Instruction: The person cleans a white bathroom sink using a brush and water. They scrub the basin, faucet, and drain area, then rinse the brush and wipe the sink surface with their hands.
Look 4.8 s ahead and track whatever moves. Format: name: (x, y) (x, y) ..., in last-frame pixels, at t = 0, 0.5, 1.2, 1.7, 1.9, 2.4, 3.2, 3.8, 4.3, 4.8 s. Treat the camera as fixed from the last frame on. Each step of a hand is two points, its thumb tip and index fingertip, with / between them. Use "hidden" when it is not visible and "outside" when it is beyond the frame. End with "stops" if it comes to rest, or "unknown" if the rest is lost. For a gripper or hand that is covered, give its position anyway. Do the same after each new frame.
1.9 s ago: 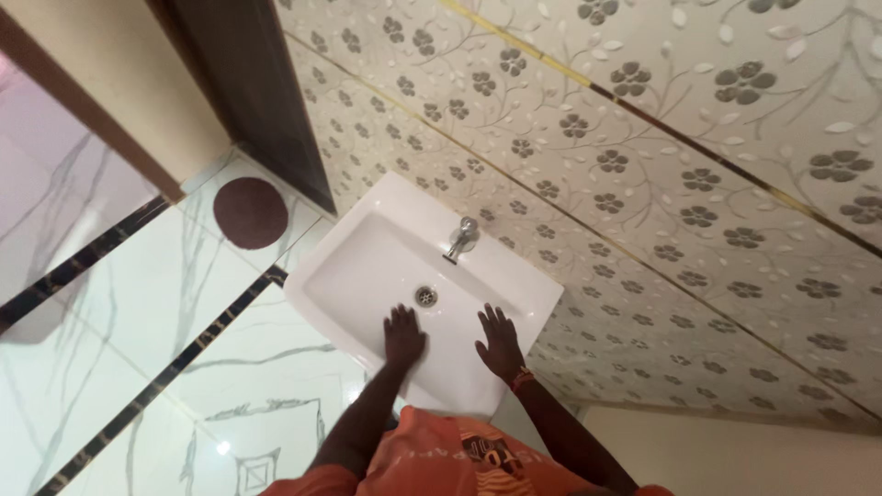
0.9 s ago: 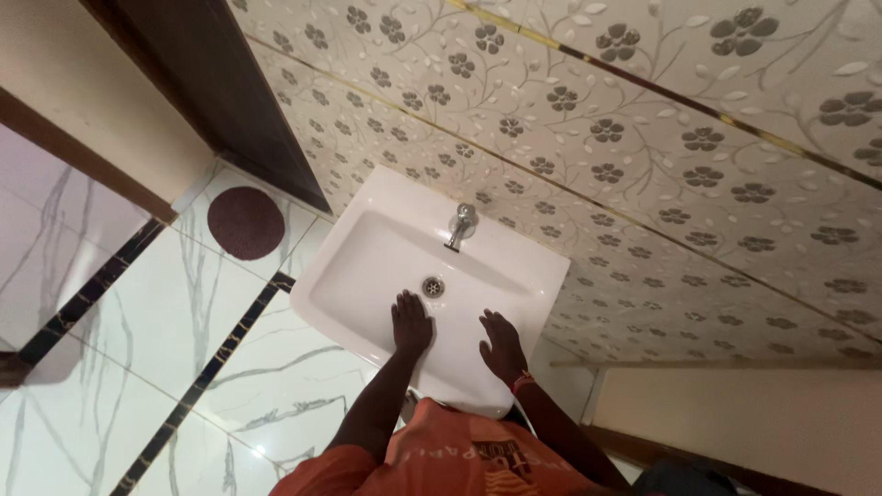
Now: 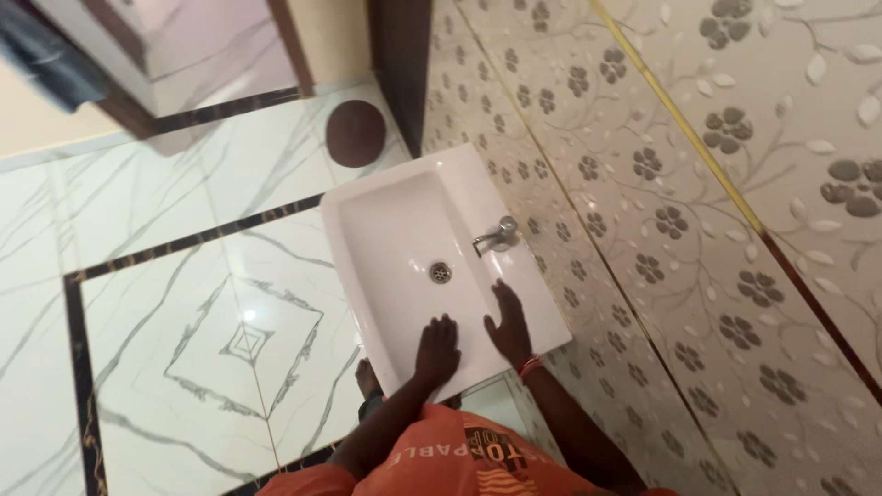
scrub brush with black and white bristles: (442, 332) (416, 317) (422, 316) (505, 333) (486, 335) (471, 326) (421, 315) (422, 314) (467, 308) (435, 273)
left hand: (454, 348)/(450, 316) (431, 337)/(427, 305) (442, 326)/(428, 298) (520, 345)/(517, 322) (498, 347)/(496, 322) (489, 340)/(477, 314) (431, 324)/(429, 300) (440, 321)/(427, 298) (483, 322)/(473, 296) (451, 281)/(437, 251)
right hand: (487, 317)/(495, 285) (450, 230)/(451, 201) (450, 244)/(441, 211) (454, 240)/(447, 210) (453, 239)/(446, 210) (454, 237)/(447, 209) (455, 237)/(448, 210) (455, 236)/(449, 209) stops

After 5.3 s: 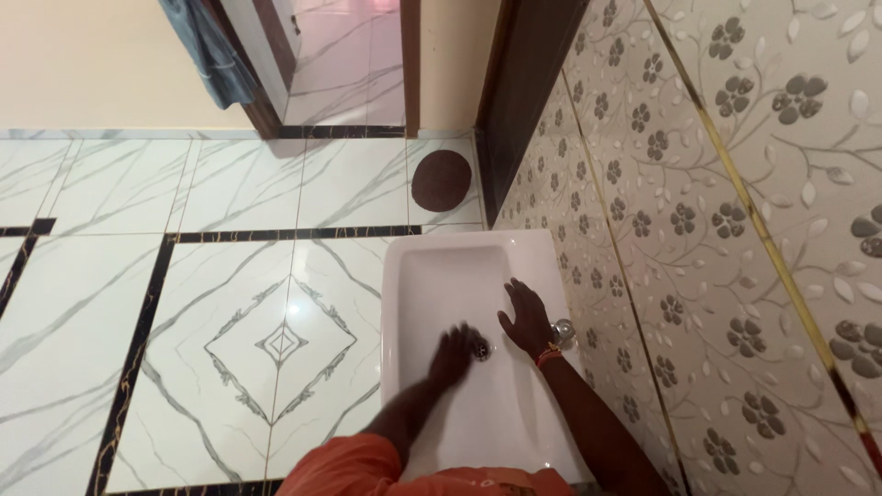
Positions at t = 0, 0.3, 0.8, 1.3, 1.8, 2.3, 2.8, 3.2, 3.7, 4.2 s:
scrub brush with black and white bristles: (466, 342) (443, 287) (482, 305) (493, 298) (443, 273) (462, 367) (417, 277) (443, 395) (459, 400) (456, 409)
left hand: (470, 353)/(480, 327) (456, 303)/(453, 274) (488, 323)/(490, 295) (497, 311)/(501, 284) (448, 289)/(452, 263) (466, 390)/(474, 361) (427, 284)/(433, 264) (443, 407)/(454, 383) (462, 420)/(464, 390) (467, 429)/(459, 397)

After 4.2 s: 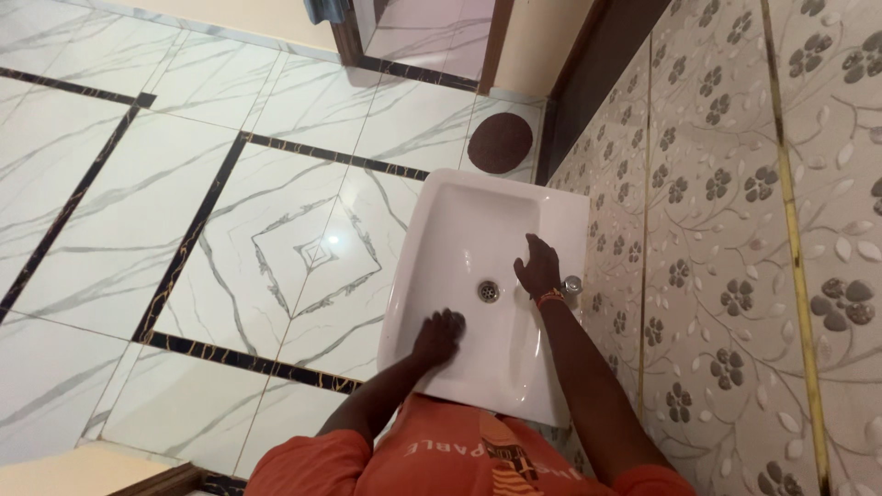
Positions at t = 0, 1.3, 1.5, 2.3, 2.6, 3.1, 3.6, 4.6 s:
scrub brush with black and white bristles: (449, 325) (473, 334) (474, 335) (460, 315) (455, 301) (447, 281) (464, 321) (439, 226)
left hand: (454, 345)/(455, 316) (482, 356)/(485, 326) (480, 356)/(486, 329) (463, 336)/(473, 309) (462, 322)/(467, 293) (452, 303)/(461, 276) (463, 343)/(477, 318) (448, 234)/(458, 216)
right hand: (517, 258)/(529, 232) (506, 271)/(507, 239) (507, 285)/(496, 254) (516, 261)/(521, 236) (519, 260)/(525, 236) stops

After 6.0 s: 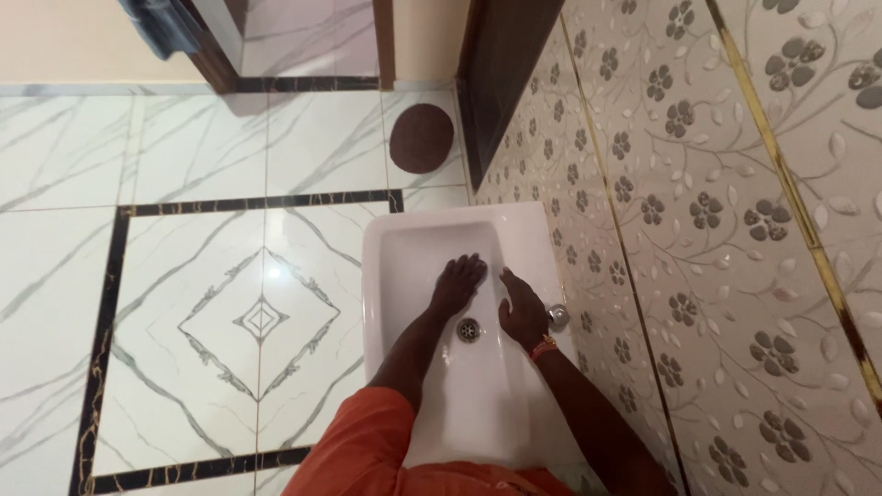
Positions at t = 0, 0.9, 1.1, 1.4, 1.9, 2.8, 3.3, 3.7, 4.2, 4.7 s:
scrub brush with black and white bristles: (469, 270) (491, 418) (443, 359) (450, 383) (438, 397) (427, 442) (388, 415) (389, 460) (381, 342) (379, 397)
left hand: (475, 290)/(484, 263) (487, 438)/(505, 414) (446, 370)/(455, 345) (459, 404)/(457, 371) (445, 411)/(447, 381) (437, 459)/(436, 442) (399, 421)/(386, 401) (409, 467)/(385, 447) (395, 349)/(379, 324) (398, 409)/(379, 379)

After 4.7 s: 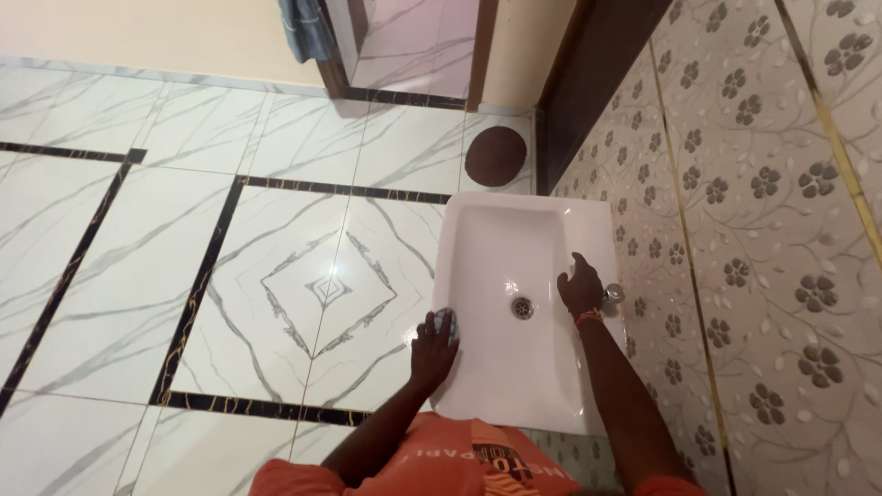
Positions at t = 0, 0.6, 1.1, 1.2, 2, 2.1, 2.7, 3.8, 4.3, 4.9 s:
scrub brush with black and white bristles: (442, 325) (455, 207) (501, 185) (523, 188) (608, 253) (604, 253) (540, 204) (504, 345) (526, 313) (525, 299)
left hand: (456, 340)/(445, 309) (469, 215)/(457, 190) (507, 193)/(509, 174) (528, 196)/(531, 178) (600, 268)/(625, 254) (594, 267)/(617, 250) (537, 217)/(549, 199) (513, 346)/(506, 331) (516, 292)/(533, 296) (521, 281)/(532, 285)
right hand: (562, 271)/(575, 249) (568, 270)/(574, 248) (568, 270)/(571, 252) (568, 270)/(569, 253) (568, 271)/(567, 267) (569, 271)/(567, 270) (570, 272)/(579, 246) (561, 277)/(573, 257) (602, 280)/(612, 288) (587, 308)/(594, 302)

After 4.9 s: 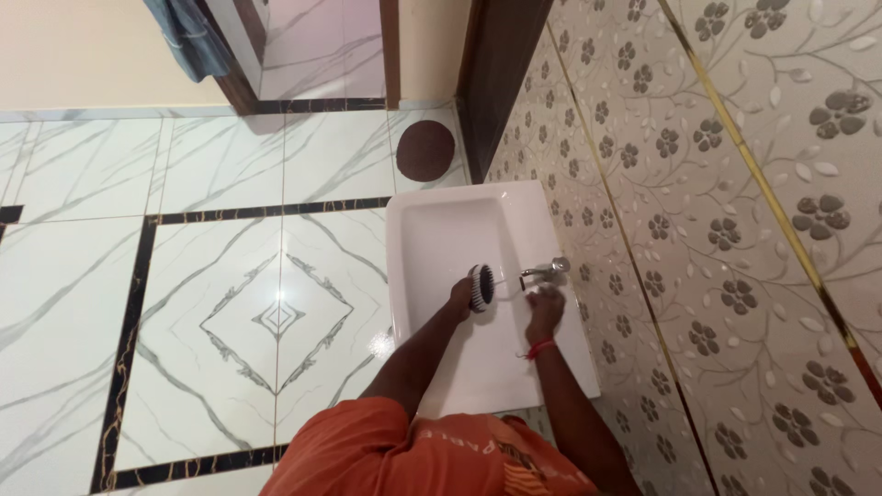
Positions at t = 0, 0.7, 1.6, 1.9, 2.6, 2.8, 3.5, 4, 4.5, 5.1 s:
scrub brush with black and white bristles: (481, 288) (488, 299) (498, 293) (502, 289) (503, 308) (499, 302) (488, 268) (491, 286) (501, 294) (495, 278)
left hand: (473, 271)/(485, 273) (480, 281)/(488, 284) (493, 279)/(500, 280) (491, 278)/(490, 271) (503, 264)/(495, 249) (482, 269)/(467, 261) (468, 317)/(454, 284) (474, 302)/(450, 287) (489, 307)/(467, 286) (475, 289)/(468, 285)
right hand: (538, 285)/(544, 277) (482, 256)/(484, 267) (516, 285)/(492, 282) (518, 276)/(497, 269) (505, 280)/(496, 284) (484, 284)/(485, 287) (480, 267)/(480, 269) (500, 279)/(482, 273) (509, 286)/(492, 280) (499, 274)/(483, 267)

